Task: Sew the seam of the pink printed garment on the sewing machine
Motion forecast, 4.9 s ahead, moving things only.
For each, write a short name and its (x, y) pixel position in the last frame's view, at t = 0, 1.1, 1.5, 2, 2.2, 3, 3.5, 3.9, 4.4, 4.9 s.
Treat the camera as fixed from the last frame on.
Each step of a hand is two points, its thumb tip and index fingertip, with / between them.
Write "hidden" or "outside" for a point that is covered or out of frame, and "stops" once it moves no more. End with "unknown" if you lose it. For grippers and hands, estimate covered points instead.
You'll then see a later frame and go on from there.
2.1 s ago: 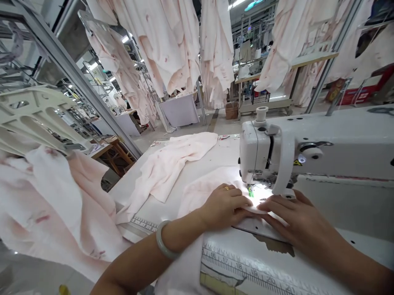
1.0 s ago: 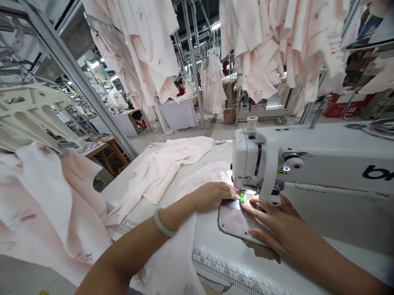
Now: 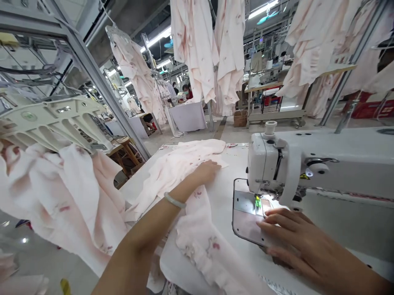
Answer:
small pink printed garment piece with ruffle: (196, 215) (211, 237) (211, 228) (217, 236) (218, 237) (217, 233) (217, 222) (221, 211) (219, 209) (200, 233)
left hand: (218, 172)/(225, 171) (256, 219)/(241, 221) (254, 235)/(263, 221) (248, 224)/(256, 216) (246, 220)/(256, 214) (247, 221)/(258, 221) (248, 221)/(258, 222) (241, 208)/(254, 205) (240, 206)/(250, 201) (233, 290)/(214, 276)
right hand: (266, 247)/(255, 228) (266, 228)/(270, 223) (269, 234)/(256, 221) (265, 234)/(251, 211) (264, 232)/(252, 211) (271, 230)/(254, 220) unknown

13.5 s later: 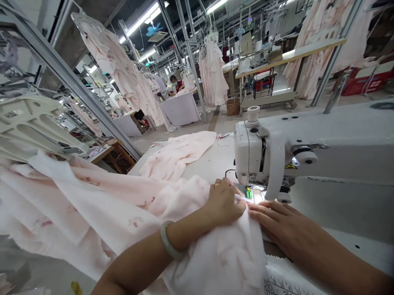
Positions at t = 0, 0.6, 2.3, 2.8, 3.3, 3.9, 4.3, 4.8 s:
small pink printed garment piece with ruffle: hidden hidden hidden hidden (241, 269) (244, 265) (246, 270) (248, 277)
large pink printed garment: (135, 217) (139, 212) (140, 219) (139, 210) stops
left hand: (242, 202)/(240, 198) (240, 195)/(240, 197) (249, 243)/(256, 244) (253, 236)/(252, 212) (230, 205)/(239, 205) (236, 209)/(241, 208) (244, 215)/(245, 217) (249, 229)/(245, 231)
right hand: (260, 223)/(243, 209) (274, 218)/(249, 211) (277, 282)/(251, 282) (275, 267)/(247, 259) (278, 275)/(253, 273) (255, 224)/(241, 211) (258, 232)/(238, 225) (268, 258)/(266, 268)

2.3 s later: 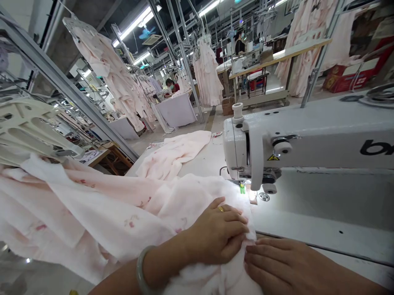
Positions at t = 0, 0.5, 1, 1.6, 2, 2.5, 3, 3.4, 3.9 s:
small pink printed garment piece with ruffle: hidden hidden (234, 260) (238, 256) (239, 261) (241, 267) (241, 270) (241, 266) (242, 253)
large pink printed garment: (135, 217) (135, 209) (133, 206) (132, 208) (133, 208) (135, 207) (135, 208) (133, 208) (131, 204)
left hand: (242, 235)/(249, 236) (246, 228)/(245, 206) (224, 200)/(232, 200) (230, 204)/(235, 203) (237, 209)/(239, 212) (243, 222)/(239, 225) (237, 222)/(236, 224) (238, 233)/(244, 222) (236, 209)/(241, 202)
right hand: (266, 268)/(244, 271) (264, 254)/(239, 250) (267, 262)/(245, 262) (248, 216)/(234, 205) (250, 224)/(232, 218) (259, 247)/(259, 258) (257, 251)/(264, 261) (253, 228)/(240, 217) (256, 215)/(240, 202)

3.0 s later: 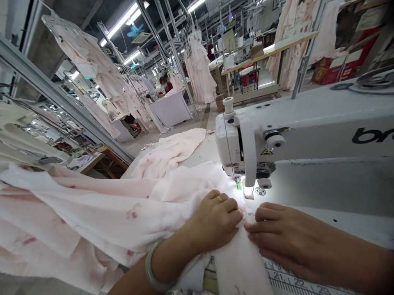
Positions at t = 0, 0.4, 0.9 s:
small pink printed garment piece with ruffle: (240, 267) (240, 264) (241, 250)
left hand: (234, 219)/(233, 221) (236, 230)/(242, 218) (234, 206)/(238, 198)
right hand: (255, 248)/(262, 257) (251, 224)/(237, 214) (253, 211)/(236, 199)

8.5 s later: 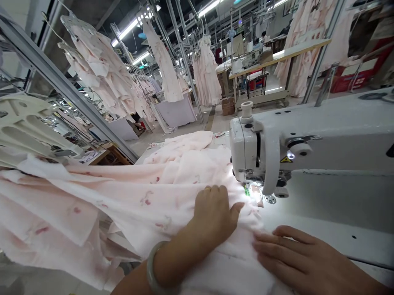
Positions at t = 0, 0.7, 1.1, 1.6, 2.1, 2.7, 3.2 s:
small pink printed garment piece with ruffle: hidden hidden (235, 281) (243, 277) (232, 260) (227, 254) (246, 266)
large pink printed garment: (148, 206) (147, 204) (146, 196) (144, 193) (142, 184) (138, 185) (137, 185)
left hand: (233, 202)/(225, 201) (227, 211)/(234, 209) (228, 204)/(237, 193) (227, 205)/(229, 202) (226, 187)/(229, 186) (235, 204)/(223, 211) (246, 209)/(244, 217)

